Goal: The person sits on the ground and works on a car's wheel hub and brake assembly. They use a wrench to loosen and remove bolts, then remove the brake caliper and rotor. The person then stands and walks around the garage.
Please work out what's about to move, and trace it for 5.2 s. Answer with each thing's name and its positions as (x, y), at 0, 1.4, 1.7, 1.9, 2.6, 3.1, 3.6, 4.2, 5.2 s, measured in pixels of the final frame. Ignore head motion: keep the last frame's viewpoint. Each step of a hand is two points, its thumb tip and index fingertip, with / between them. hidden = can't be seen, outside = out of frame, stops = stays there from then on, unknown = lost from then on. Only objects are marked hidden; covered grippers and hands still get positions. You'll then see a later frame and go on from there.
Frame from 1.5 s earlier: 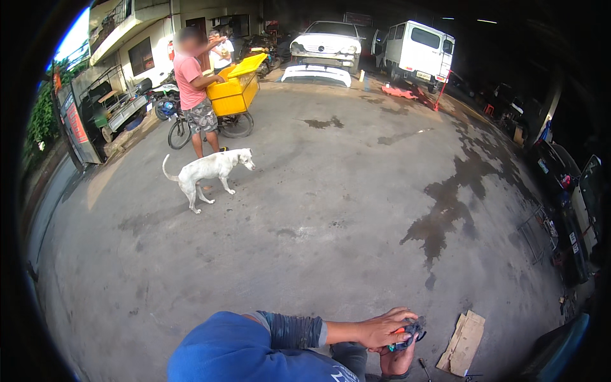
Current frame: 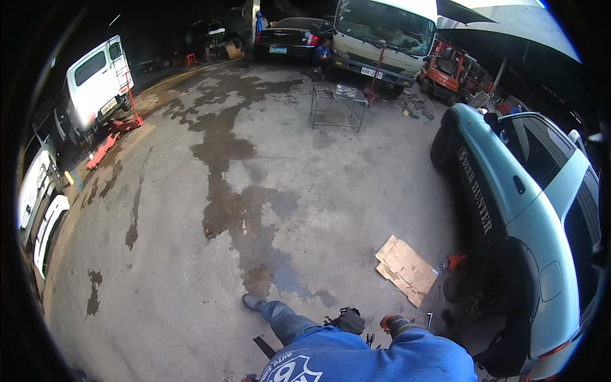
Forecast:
clear plastic bag of food: hidden hidden hidden hidden hidden hidden outside (353, 331) (435, 174)
dark crumpled work glove: hidden outside outside outside (173, 379) (188, 321) (178, 282) (244, 237) hidden
left hand: (248, 376)/(247, 373) outside outside outside outside/(180, 379) (192, 320)/(193, 314) (181, 275)/(178, 276) (249, 228)/(244, 231) (332, 157)/(326, 163)

